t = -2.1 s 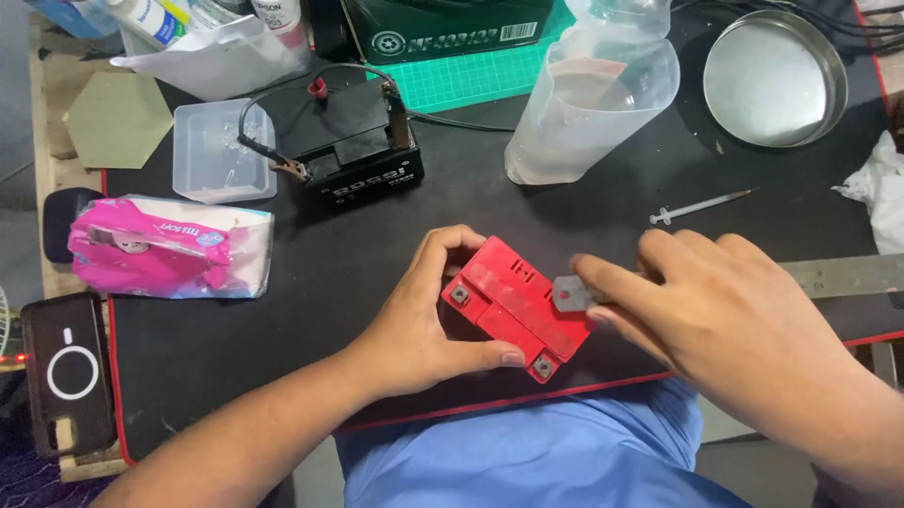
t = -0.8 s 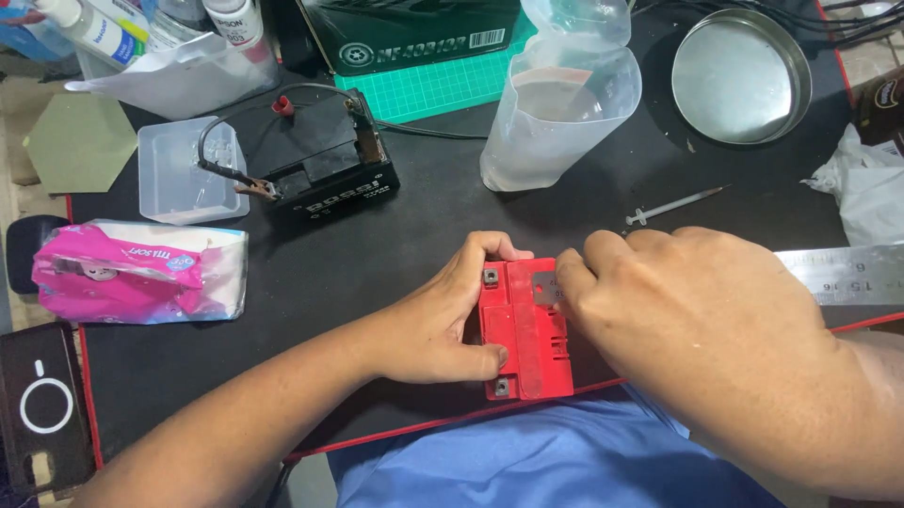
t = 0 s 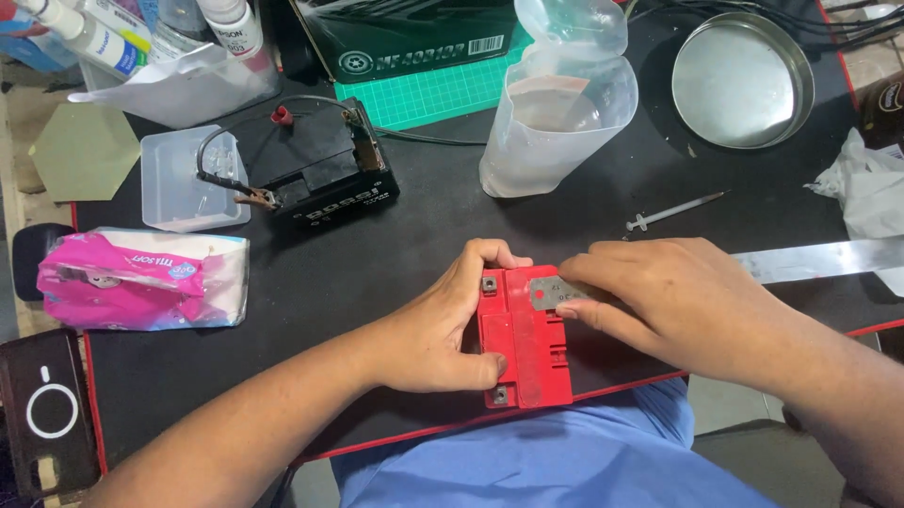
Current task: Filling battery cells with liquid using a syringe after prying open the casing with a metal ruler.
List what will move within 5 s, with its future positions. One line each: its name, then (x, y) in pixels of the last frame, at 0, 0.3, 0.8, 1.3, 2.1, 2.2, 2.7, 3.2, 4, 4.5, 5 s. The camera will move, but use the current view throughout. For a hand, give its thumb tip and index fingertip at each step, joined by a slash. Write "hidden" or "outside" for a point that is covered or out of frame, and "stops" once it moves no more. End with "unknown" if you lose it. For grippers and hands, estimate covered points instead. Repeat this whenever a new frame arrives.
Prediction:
red-topped battery: (523, 337) (523, 338) (525, 338) (522, 338) (523, 338) (522, 338) (524, 339) (523, 337) (524, 334) (535, 320) (560, 344)
metal ruler: (756, 267) (777, 271) (776, 265) (778, 262) (776, 253) (776, 262) (772, 238) (775, 268) (758, 289) (793, 321) (831, 320)
left hand: (499, 365)/(512, 279) (499, 366)/(511, 272) (501, 364)/(511, 274) (500, 370)/(511, 274) (498, 367)/(510, 275) (504, 369)/(512, 273) (496, 366)/(511, 276) (497, 368)/(510, 273) (512, 356)/(515, 265) (603, 380)/(508, 242) (561, 409)/(568, 250)
right hand: (564, 311)/(584, 301) (569, 312)/(599, 287) (571, 305)/(614, 301) (582, 300)/(621, 298) (575, 290)/(617, 292) (628, 277)/(620, 298) (601, 272)/(603, 288) (631, 278)/(622, 308) (576, 308)/(555, 257) (611, 321)/(622, 301) (637, 330)/(634, 290)

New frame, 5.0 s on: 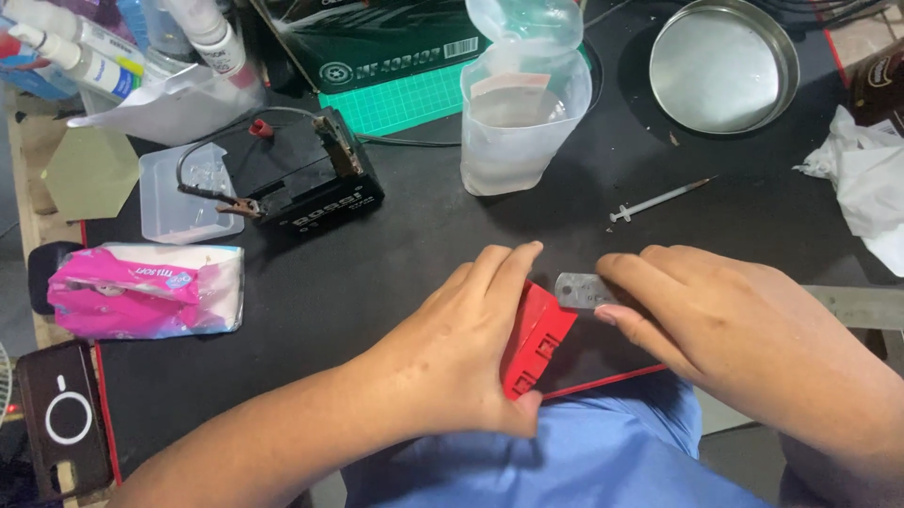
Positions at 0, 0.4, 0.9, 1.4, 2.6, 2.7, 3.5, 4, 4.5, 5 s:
red-topped battery: (531, 339) (523, 344) (504, 354) (498, 352) (485, 353) (485, 353) (490, 355) stops
metal ruler: (798, 305) (795, 295) (798, 298) (797, 309) (717, 213) (716, 209) (703, 246) (698, 262) (775, 329) (782, 348)
left hand: (534, 402)/(536, 246) (514, 416)/(524, 254) (507, 429)/(484, 307) (485, 412)/(488, 304) (446, 408)/(477, 306) (462, 418)/(473, 307) (470, 408)/(467, 314) (471, 407)/(468, 314) (471, 408)/(462, 314) (482, 409)/(466, 314)
right hand: (610, 323)/(608, 282) (603, 344)/(622, 321) (608, 342)/(613, 305) (611, 350)/(623, 327) (624, 281)/(557, 296) (618, 270)/(554, 293) (572, 334)/(546, 303) (575, 338)/(544, 307) (602, 374)/(602, 321) (609, 384)/(594, 327)

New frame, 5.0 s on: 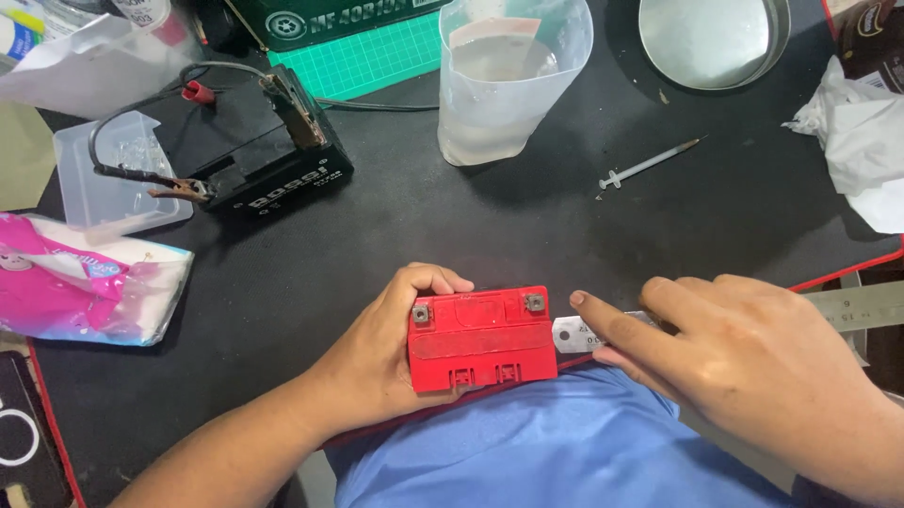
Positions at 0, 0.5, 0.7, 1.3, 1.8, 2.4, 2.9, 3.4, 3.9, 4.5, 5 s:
red-topped battery: (482, 340) (483, 339) (483, 339) (483, 338) (485, 338) (493, 342) (500, 336) (506, 329) stops
metal ruler: (784, 313) (748, 307) (724, 307) (726, 311) (730, 304) (759, 362) (765, 377) (759, 366) (745, 362) (718, 348) (716, 345)
left hand: (474, 394)/(451, 295) (475, 392)/(452, 296) (473, 391)/(451, 296) (476, 390)/(451, 297) (480, 390)/(453, 298) (494, 397)/(458, 302) (504, 393)/(462, 297) (508, 381)/(465, 291) (510, 384)/(465, 295) (506, 380)/(465, 296) (503, 379)/(464, 292)
right hand: (604, 359)/(588, 301) (592, 347)/(567, 304) (595, 348)/(567, 303) (596, 356)/(565, 303) (607, 354)/(572, 298) (606, 393)/(583, 317) (606, 386)/(585, 318) (599, 365)/(591, 320) (597, 357)/(597, 339) stops

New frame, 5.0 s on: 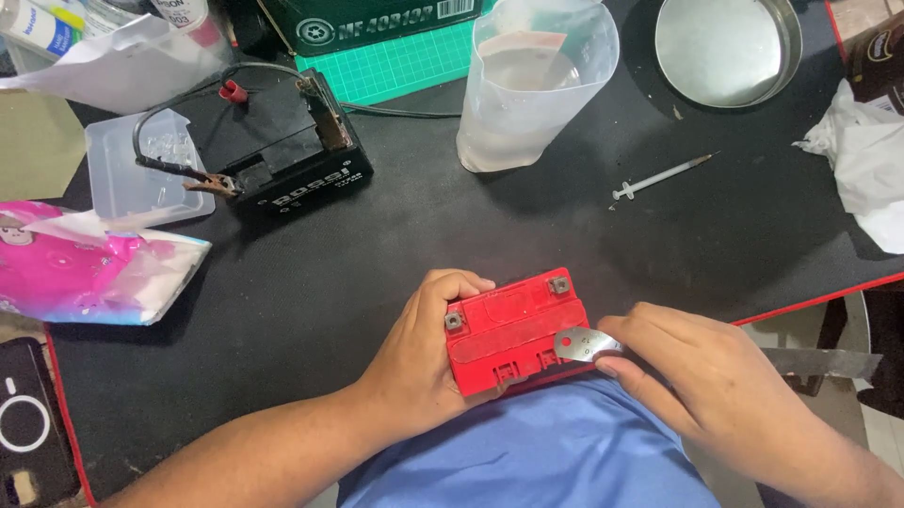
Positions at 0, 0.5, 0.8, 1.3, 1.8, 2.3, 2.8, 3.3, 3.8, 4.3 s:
red-topped battery: (518, 332) (518, 332) (519, 331) (512, 363) (518, 349) (506, 337) stops
metal ruler: (727, 356) (758, 405) (715, 409) (707, 402) (704, 361) (757, 349) (695, 319) (687, 342) (676, 337) (676, 337)
left hand: (513, 382)/(479, 295) (518, 390)/(478, 293) (513, 385)/(475, 295) (496, 447)/(471, 279) (497, 419)/(490, 272) (513, 414)/(463, 273) (508, 413)/(463, 270) (506, 410)/(464, 268) (511, 413)/(464, 268) (511, 417)/(465, 270)
right hand: (606, 365)/(601, 347) (606, 396)/(608, 360) (611, 407)/(620, 393) (581, 400)/(594, 397) (592, 377)/(602, 350) (588, 385)/(577, 329) (567, 378)/(603, 354) (525, 447)/(594, 370) (530, 432)/(592, 367) (530, 424)/(588, 365)

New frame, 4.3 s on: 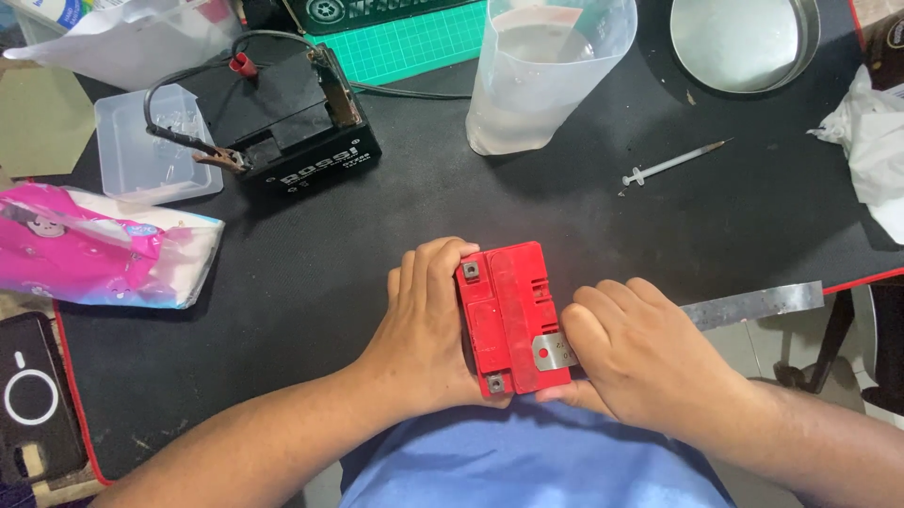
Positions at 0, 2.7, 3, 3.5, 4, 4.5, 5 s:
red-topped battery: (513, 320) (514, 325) (514, 324) (510, 321) (511, 321) (511, 320) (479, 253)
metal ruler: (685, 320) (684, 300) (715, 302) (747, 349) (752, 340) (756, 353) (734, 265)
left hand: (516, 399)/(474, 251) (522, 392)/(542, 343) (528, 389)/(542, 333) (523, 392)/(468, 228) (527, 389)/(475, 230) (528, 390)/(478, 231) (507, 333)/(432, 176)
right hand: (536, 404)/(595, 349) (710, 362)/(691, 310) (577, 367)/(591, 311) (581, 395)/(612, 357) (583, 393)/(617, 361) (583, 396)/(613, 356) (561, 315)/(588, 280)

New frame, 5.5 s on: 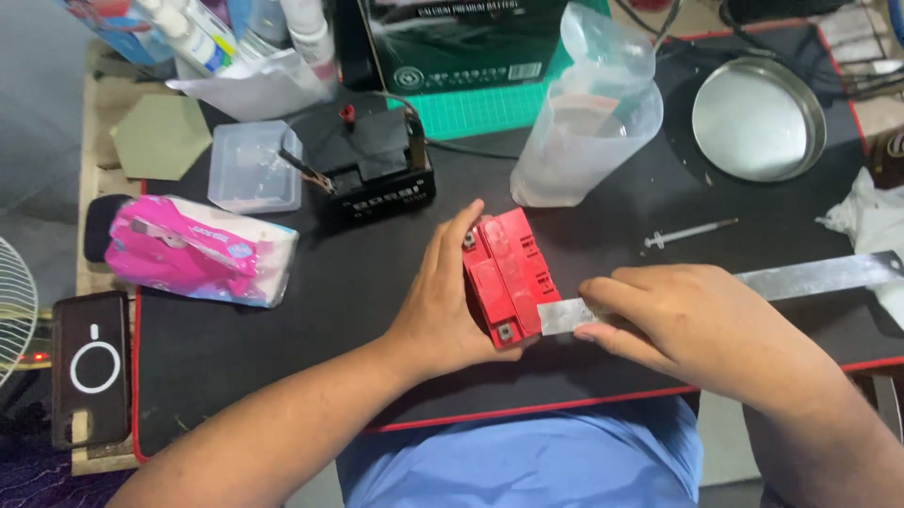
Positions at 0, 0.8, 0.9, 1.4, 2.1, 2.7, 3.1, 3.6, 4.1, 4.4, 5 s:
red-topped battery: (508, 277) (508, 262) (506, 261) (506, 263) (507, 263) (496, 283) (490, 285) (490, 285) (497, 293) (499, 299) (528, 312)
metal ruler: (734, 289) (745, 272) (740, 273) (697, 284) (747, 345) (733, 358) (708, 368) (680, 377) (733, 379) (738, 382) (750, 395)
left hand: (530, 348)/(476, 205) (531, 327)/(478, 198) (530, 329)/(471, 197) (527, 330)/(480, 208) (537, 332)/(476, 207) (482, 334)/(446, 193) (487, 336)/(466, 237) (489, 337)/(467, 243) (493, 342)/(462, 247) (484, 346)/(462, 280) (525, 389)/(495, 286)
right hand: (584, 334)/(608, 317) (582, 314)/(621, 301) (579, 315)/(615, 302) (579, 317)/(590, 294) (578, 328)/(577, 294) (594, 345)/(563, 305) (582, 345)/(560, 312) (579, 340)/(561, 311) (600, 343)/(579, 300) (597, 335)/(583, 299) (604, 323)/(592, 284)

